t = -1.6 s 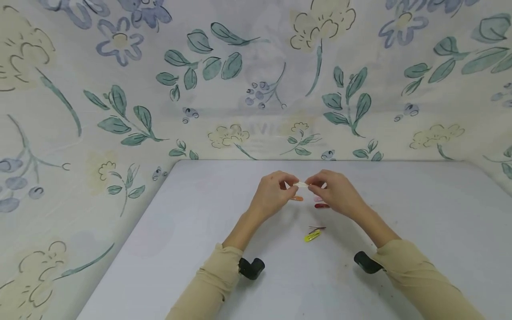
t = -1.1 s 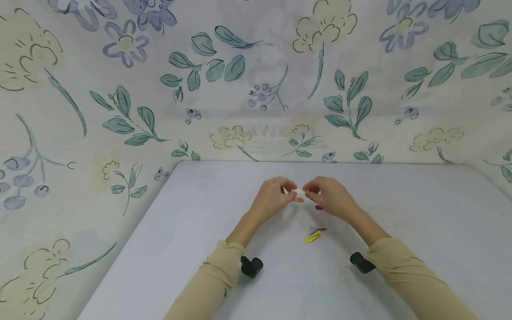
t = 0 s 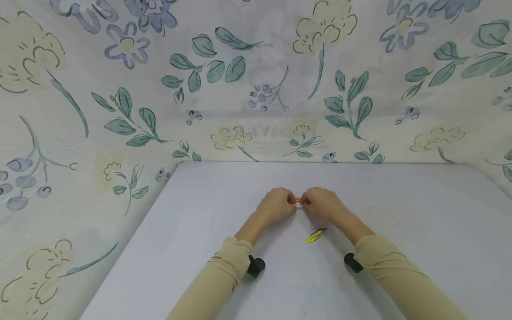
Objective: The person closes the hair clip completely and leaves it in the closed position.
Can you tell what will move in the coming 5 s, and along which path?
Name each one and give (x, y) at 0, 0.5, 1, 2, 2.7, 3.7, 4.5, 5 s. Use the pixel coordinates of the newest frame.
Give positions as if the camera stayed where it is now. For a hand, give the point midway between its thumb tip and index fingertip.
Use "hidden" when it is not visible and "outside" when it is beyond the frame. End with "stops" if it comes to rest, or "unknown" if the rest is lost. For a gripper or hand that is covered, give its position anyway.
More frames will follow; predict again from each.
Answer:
left hand: (281, 204) (281, 205) (281, 205) (285, 208) (298, 214) (301, 229) (299, 228) (296, 223)
right hand: (290, 205) (290, 205) (291, 205) (297, 203) (311, 210) (311, 228) (310, 227) (307, 226)

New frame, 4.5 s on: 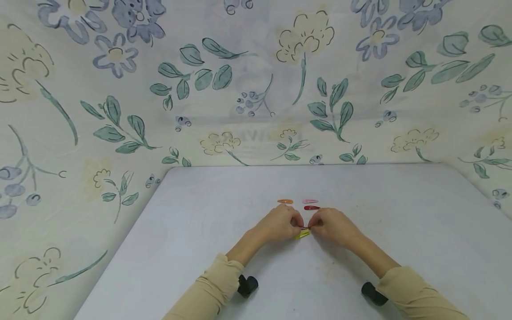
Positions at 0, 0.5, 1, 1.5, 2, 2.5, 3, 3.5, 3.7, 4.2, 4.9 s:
dark red hair clip: (305, 228) (303, 224) (300, 216) (296, 207) (293, 197) (292, 197) (292, 197) (290, 199) stops
left hand: (287, 228) (284, 224) (280, 216) (278, 206) (275, 197) (274, 198) (274, 197) (272, 199) (274, 201) stops
right hand: (297, 227) (295, 226) (291, 216) (287, 208) (285, 198) (283, 198) stops

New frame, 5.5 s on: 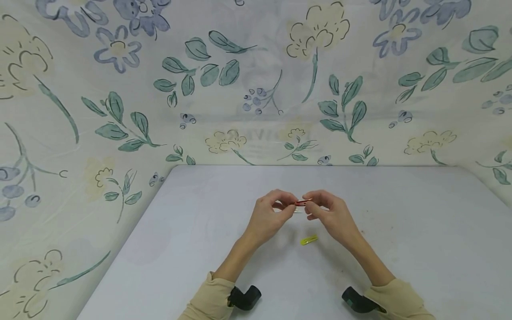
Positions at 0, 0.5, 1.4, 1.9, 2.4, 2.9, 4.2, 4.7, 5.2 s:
dark red hair clip: (302, 203) (299, 202) (298, 205) (306, 204) (318, 205) (323, 209) (323, 219) stops
left hand: (282, 204) (283, 203) (282, 205) (288, 204) (298, 206) (303, 209) (302, 217) (301, 217) (301, 207)
right hand: (291, 201) (290, 204) (289, 205) (296, 205) (307, 206) (312, 209) (313, 218) (313, 218) (311, 205)

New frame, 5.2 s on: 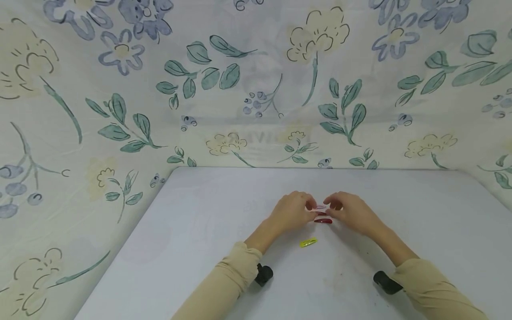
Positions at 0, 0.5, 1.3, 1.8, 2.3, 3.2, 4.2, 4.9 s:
left hand: (301, 209) (291, 204) (289, 223) (290, 238) (289, 243) (288, 243) (288, 243) (287, 239)
right hand: (311, 208) (309, 201) (304, 225) (301, 236) (300, 240) stops

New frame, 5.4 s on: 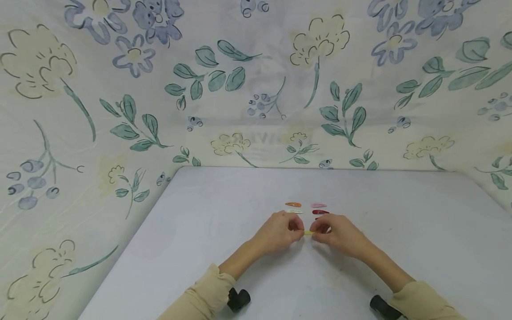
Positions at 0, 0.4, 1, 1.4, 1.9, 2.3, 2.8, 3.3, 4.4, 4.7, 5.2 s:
yellow hair clip: (308, 233) (306, 227) (303, 208) (303, 202) stops
left hand: (287, 231) (286, 225) (283, 208) (284, 201) (286, 197) (287, 198) stops
right hand: (298, 234) (296, 228) (293, 210) (293, 202) (295, 197) (297, 198) stops

